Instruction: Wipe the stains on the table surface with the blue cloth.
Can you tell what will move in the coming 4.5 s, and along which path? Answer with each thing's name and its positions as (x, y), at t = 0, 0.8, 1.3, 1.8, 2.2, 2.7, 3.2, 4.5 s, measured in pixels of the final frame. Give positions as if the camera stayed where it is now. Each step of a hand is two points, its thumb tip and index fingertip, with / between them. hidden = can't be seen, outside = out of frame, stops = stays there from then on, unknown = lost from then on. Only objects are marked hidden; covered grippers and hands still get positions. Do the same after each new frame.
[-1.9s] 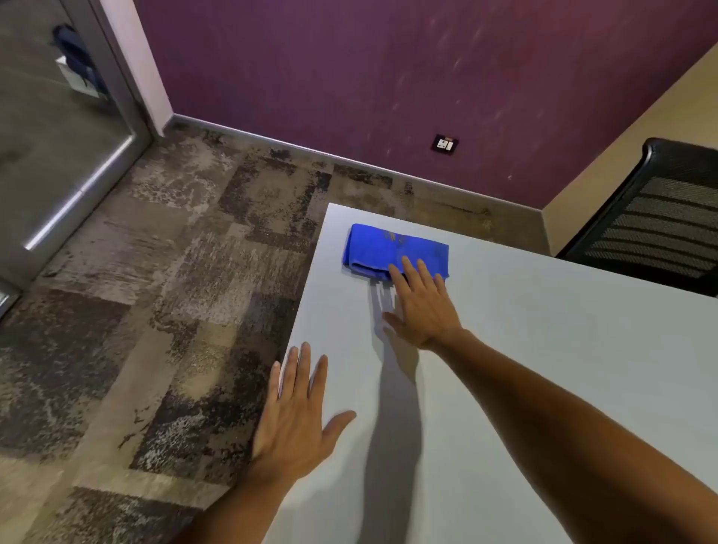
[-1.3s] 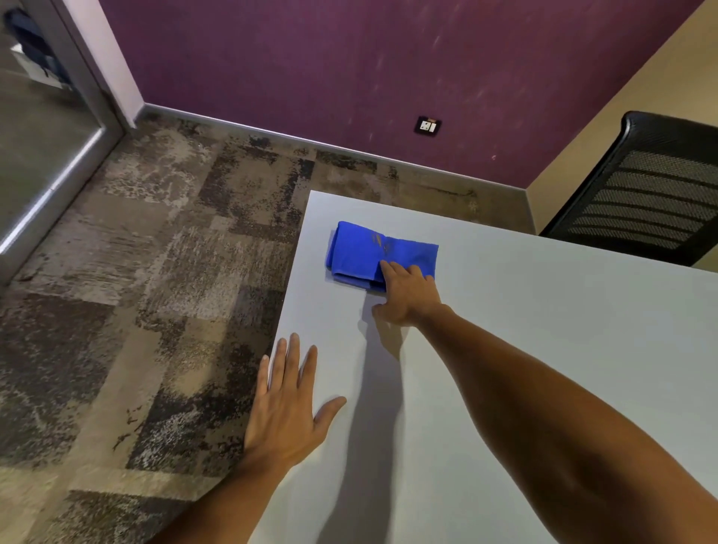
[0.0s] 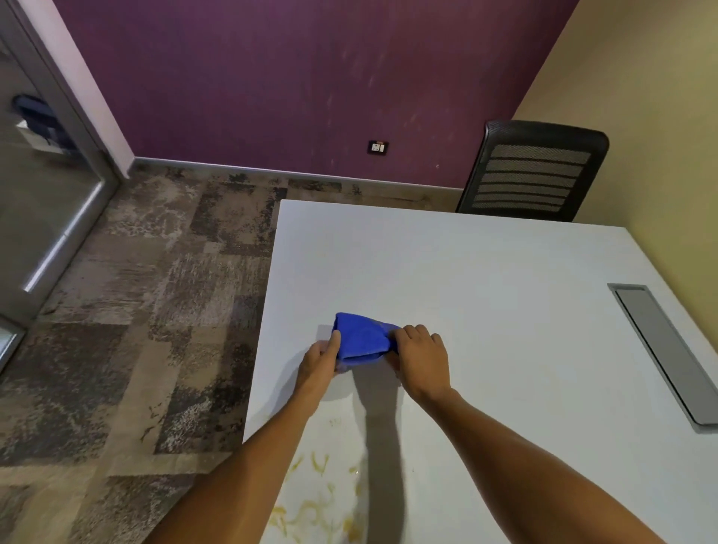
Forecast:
blue cloth: (365, 340) (469, 510) outside outside outside outside outside outside
left hand: (342, 335)/(345, 352) (451, 480)/(442, 472) outside outside outside/(249, 507) (247, 435)/(213, 425) (241, 423)/(239, 432) (269, 432)/(239, 413)
right hand: (392, 354)/(396, 349) outside/(474, 496) outside outside outside outside outside outside

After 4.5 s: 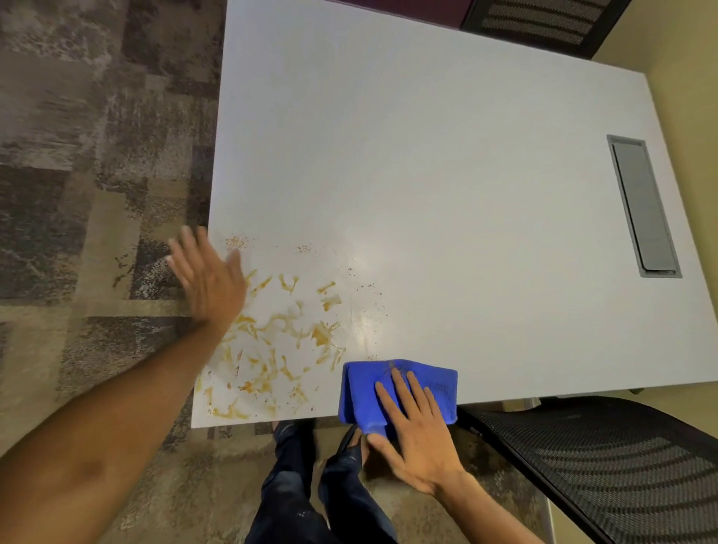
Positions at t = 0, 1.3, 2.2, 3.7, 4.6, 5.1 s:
blue cloth: (398, 391) (398, 324) (239, 215) (187, 204) (374, 323) (387, 421)
left hand: (234, 251)/(199, 233) (425, 341)/(421, 309) (264, 221)/(246, 188) (205, 222)/(201, 181) (391, 338)/(382, 296) (399, 439)/(404, 391)
right hand: (371, 430)/(381, 382) (464, 337)/(490, 327) (463, 340)/(489, 329) (463, 338)/(490, 331) (469, 333)/(478, 338) (476, 336)/(489, 330)

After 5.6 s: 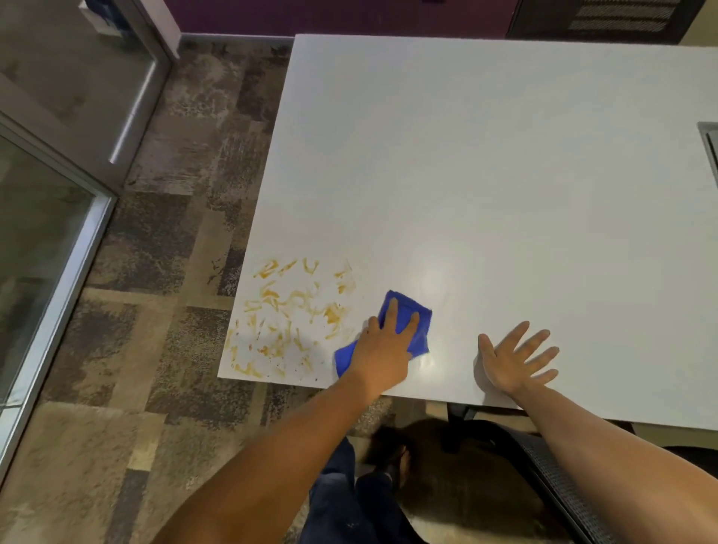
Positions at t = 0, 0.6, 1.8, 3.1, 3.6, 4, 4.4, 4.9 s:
blue cloth: (388, 337) (381, 334) (344, 286) hidden (353, 340) (287, 328) (216, 331) (140, 336)
left hand: (401, 355)/(415, 314) (387, 364)/(403, 318) (364, 294)/(360, 266) unknown
right hand: (477, 338)/(519, 327) (479, 338)/(522, 328) (494, 326)/(523, 339) (477, 328)/(517, 330) (475, 337)/(518, 331) (478, 341)/(519, 331) (477, 341)/(519, 332) (476, 336)/(511, 342)

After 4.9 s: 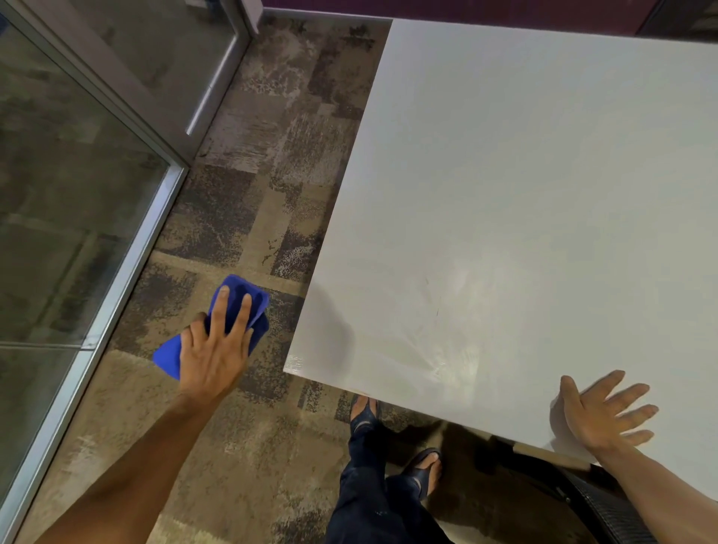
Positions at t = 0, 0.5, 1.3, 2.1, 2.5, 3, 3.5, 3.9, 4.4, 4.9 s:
blue cloth: (220, 325) (352, 336) (336, 248) (395, 279) (440, 376) (326, 332) (419, 305) (460, 341) (381, 232) (340, 206)
left hand: (251, 330)/(242, 299) (373, 348)/(367, 314) (355, 253)/(342, 227) (415, 295)/(413, 269) (465, 402)/(465, 365) (336, 340)/(323, 309) (423, 317)/(440, 288) (468, 367)/(497, 339) (396, 234)/(397, 214) (352, 201)/(350, 181)
right hand: (559, 378)/(593, 388) (558, 382)/(605, 379) (558, 383)/(606, 380) (562, 380)/(612, 375) (561, 379)/(607, 378) (573, 374)/(590, 388) (570, 370)/(599, 391) (566, 376)/(604, 378) (565, 381)/(609, 381) (563, 382)/(608, 382)

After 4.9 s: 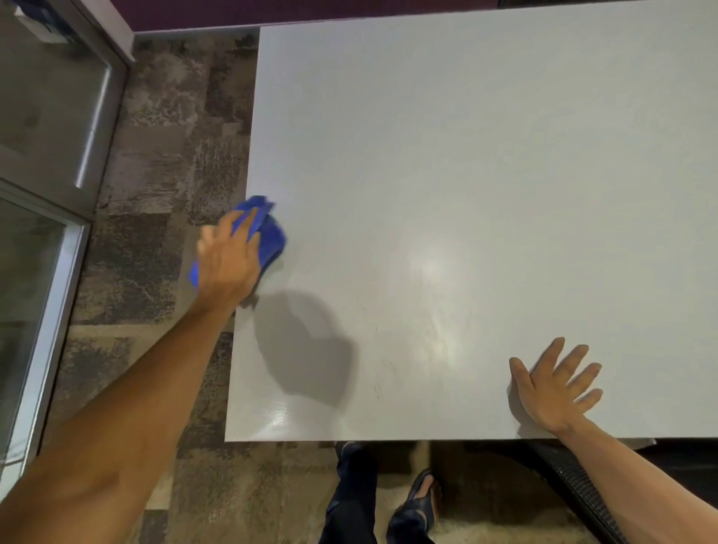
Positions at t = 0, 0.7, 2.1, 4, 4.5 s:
blue cloth: (241, 242) (346, 305) (313, 249) (264, 255) (370, 419)
left hand: (252, 234)/(246, 213) (362, 330)/(375, 300) (322, 266)/(327, 234) (281, 263)/(269, 237) (371, 450)/(400, 420)

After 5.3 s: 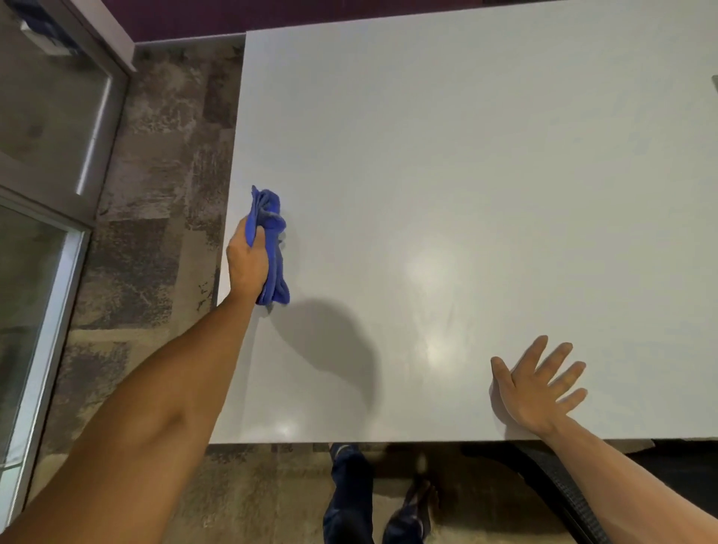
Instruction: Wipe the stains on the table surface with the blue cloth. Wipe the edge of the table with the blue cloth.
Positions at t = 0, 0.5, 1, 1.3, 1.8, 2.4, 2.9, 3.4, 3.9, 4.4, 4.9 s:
blue cloth: (267, 247) (335, 301) (419, 462) (385, 508) outside outside outside outside outside outside outside
left hand: (267, 232)/(271, 223) (361, 306)/(367, 282) (431, 479)/(442, 470) (403, 489)/(424, 505) outside/(322, 506) outside outside outside outside outside outside
right hand: (491, 357)/(535, 342) (496, 352)/(537, 343) (492, 357)/(540, 339) (496, 345)/(504, 361) (495, 391)/(502, 370) outside outside outside outside outside outside

